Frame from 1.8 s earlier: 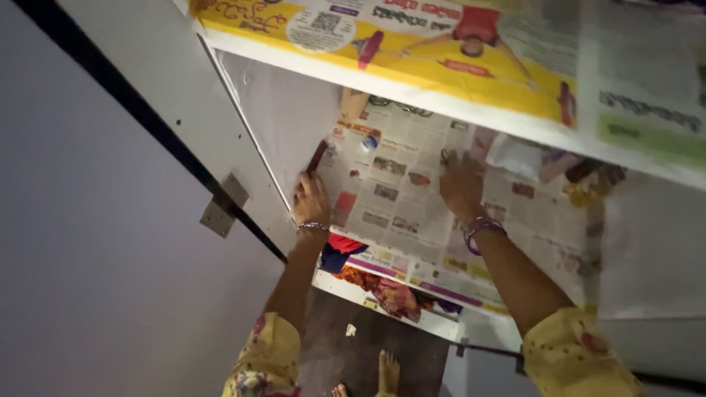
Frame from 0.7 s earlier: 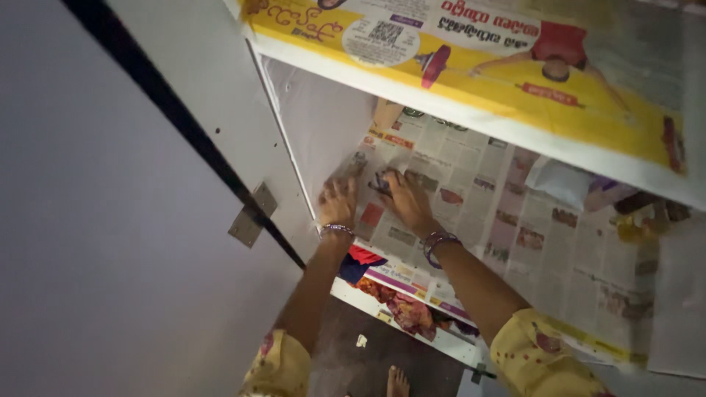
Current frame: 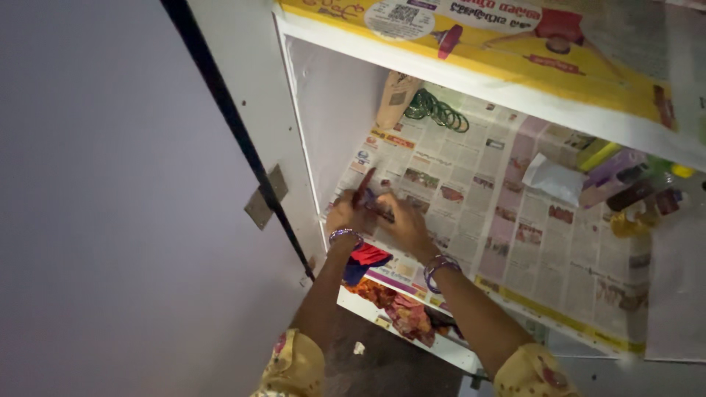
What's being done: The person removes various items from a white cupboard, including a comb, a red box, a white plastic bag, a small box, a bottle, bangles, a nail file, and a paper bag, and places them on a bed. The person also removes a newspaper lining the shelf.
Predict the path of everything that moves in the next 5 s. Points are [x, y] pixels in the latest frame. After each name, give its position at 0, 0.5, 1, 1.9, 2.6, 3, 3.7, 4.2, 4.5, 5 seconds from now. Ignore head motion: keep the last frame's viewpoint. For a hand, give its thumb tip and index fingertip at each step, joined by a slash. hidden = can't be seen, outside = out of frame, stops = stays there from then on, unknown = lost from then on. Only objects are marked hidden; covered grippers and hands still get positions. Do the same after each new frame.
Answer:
maroon comb: [363, 186] [368, 216] outside outside outside outside outside outside outside hidden
small blue-lidded jar: [372, 202] [383, 234] outside outside outside outside outside outside outside hidden
small dark scissors: [382, 213] [396, 229] outside outside outside outside outside outside hidden hidden
left hand: [368, 203]/[356, 194] [375, 236]/[369, 231] outside outside outside outside outside outside outside outside
right hand: [378, 217]/[382, 197] [386, 238]/[390, 226] outside outside outside outside outside outside outside outside

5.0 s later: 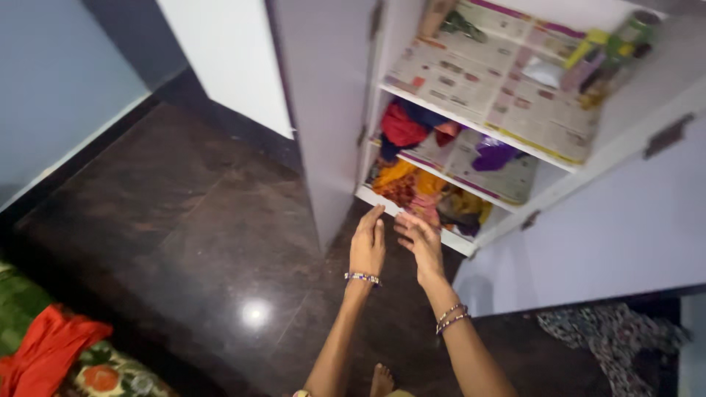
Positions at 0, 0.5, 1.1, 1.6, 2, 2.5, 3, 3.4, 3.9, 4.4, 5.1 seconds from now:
white packet with blue print: [543, 72] [543, 72] [543, 72] [552, 50] [525, 51] [489, 87] [479, 84] [523, 62] [506, 59] [517, 56] [513, 60]
small purple spray bottle: [574, 77] [574, 77] [574, 77] [574, 77] [574, 77] [574, 77] [574, 77] [586, 67] [560, 80] [498, 100] [484, 110]
left hand: [379, 221]/[381, 207] [467, 173]/[469, 161] [508, 102]/[513, 93] [487, 88]/[489, 84] [478, 89]/[476, 84] [488, 92]/[486, 82] [481, 89]/[470, 82] [521, 68]/[514, 44] [508, 83]/[514, 61] [524, 83]/[518, 65] [524, 84]/[512, 72]
right hand: [409, 226]/[403, 216] [499, 184]/[492, 176] [545, 104]/[548, 89] [539, 77]/[541, 60] [536, 60]/[531, 54] [517, 95]/[511, 91] [557, 73]/[561, 62] [591, 39]/[614, 22] [571, 44]/[592, 28] [538, 44]/[547, 19] [563, 29]/[569, 14]

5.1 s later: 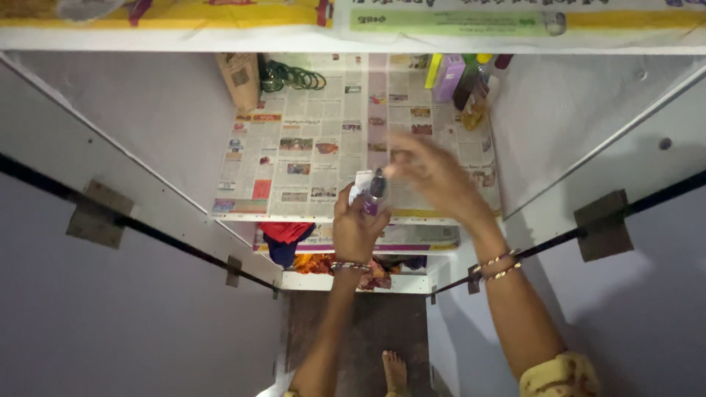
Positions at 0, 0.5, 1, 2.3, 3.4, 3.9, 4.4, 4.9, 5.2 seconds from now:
white packet with blue print: [362, 185] [354, 191] [296, 242] outside outside outside outside outside outside
small purple spray bottle: [373, 194] [366, 201] [310, 250] outside outside outside outside outside outside
yellow oil bottle with maroon cap: [480, 101] [484, 109] [409, 179] outside outside outside outside outside outside
left hand: [389, 212]/[369, 195] [379, 219]/[360, 209] [333, 261]/[311, 247] outside outside outside outside outside outside
right hand: [394, 166]/[394, 135] [487, 76]/[499, 63] [429, 142]/[430, 128] outside outside outside outside outside outside

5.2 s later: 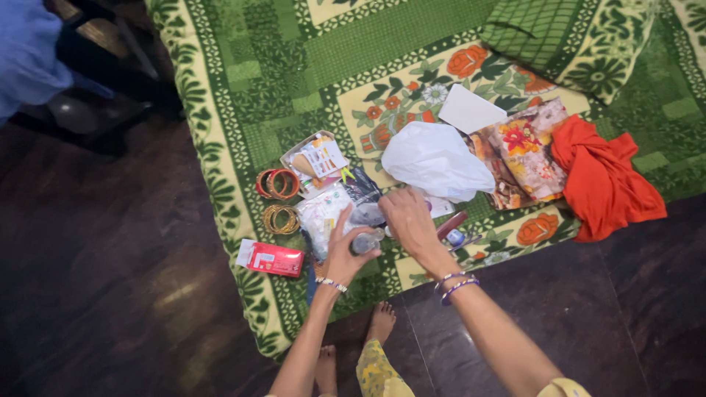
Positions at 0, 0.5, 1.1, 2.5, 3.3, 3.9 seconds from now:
white packet with blue print: [370, 213] [369, 181] [369, 181] [369, 181] hidden hidden
small purple spray bottle: [365, 241] [340, 254] [365, 241] outside hidden hidden
left hand: [378, 254]/[371, 232] [357, 259]/[347, 239] [374, 248]/[367, 227] outside unknown
right hand: [385, 212]/[385, 208] [383, 240]/[390, 232] [391, 264]/[393, 257] outside unknown

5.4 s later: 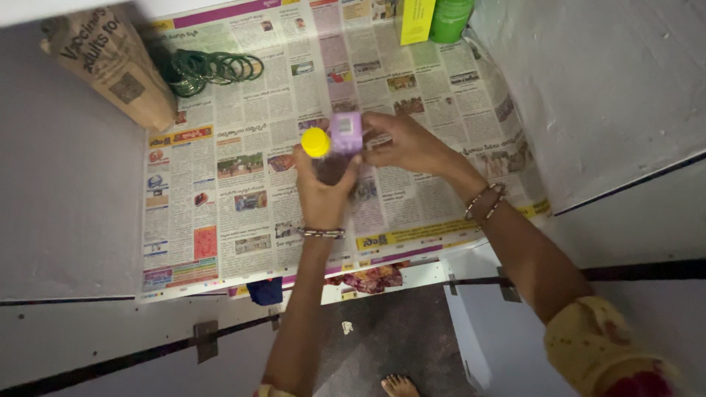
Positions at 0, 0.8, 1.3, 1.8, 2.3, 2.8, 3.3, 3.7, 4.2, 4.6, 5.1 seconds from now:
dark bottle with yellow cap: [323, 158] [281, 157] [271, 162] [246, 213] [161, 350] outside outside outside outside outside outside
small purple box: [346, 132] [322, 145] [314, 156] [294, 205] [233, 298] outside outside outside outside outside outside
green bottle with clear cap: [450, 19] hidden hidden hidden [422, 123] outside outside hidden hidden outside outside
tall yellow box: [417, 21] hidden hidden hidden [454, 145] outside outside hidden outside outside outside
left hand: [359, 161]/[327, 144] [326, 166]/[297, 144] [319, 170]/[288, 150] [300, 214]/[268, 198] [250, 308]/[205, 291] outside outside outside outside outside outside
right hand: [363, 158]/[352, 126] [390, 24]/[399, 5] [430, 20]/outside [436, 23]/outside [437, 72]/[463, 16] outside outside unknown

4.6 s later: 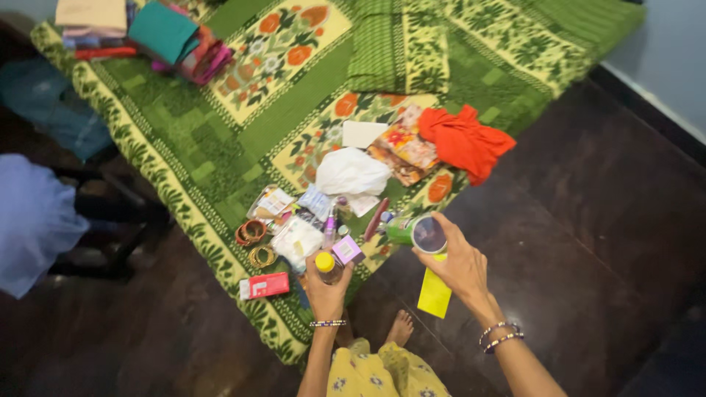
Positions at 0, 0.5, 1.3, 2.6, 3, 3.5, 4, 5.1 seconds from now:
dark bottle with yellow cap: [327, 267] [307, 245] [271, 180] [259, 159] [260, 160] [266, 160] [270, 164] hidden
small purple box: [347, 251] [319, 232] [277, 166] [266, 150] [275, 152] [275, 152] [275, 152] hidden
green bottle with clear cap: [418, 233] [388, 192] [299, 123] [294, 141] [290, 139] [290, 139] [290, 139] hidden
tall yellow box: [435, 290] [403, 235] [319, 157] [310, 153] [304, 151] [304, 151] [304, 151] hidden
left hand: [351, 265]/[328, 251] [325, 246]/[307, 236] [289, 177]/[270, 176] [274, 162]/[260, 154] [277, 164]/[261, 153] [279, 170]/[259, 155] [284, 198]/[267, 187] outside
right hand: [415, 254]/[436, 215] [389, 207]/[404, 175] [301, 136]/[305, 105] [303, 165]/[316, 127] [299, 164]/[314, 124] [298, 167]/[317, 131] [331, 208]/[338, 184] outside

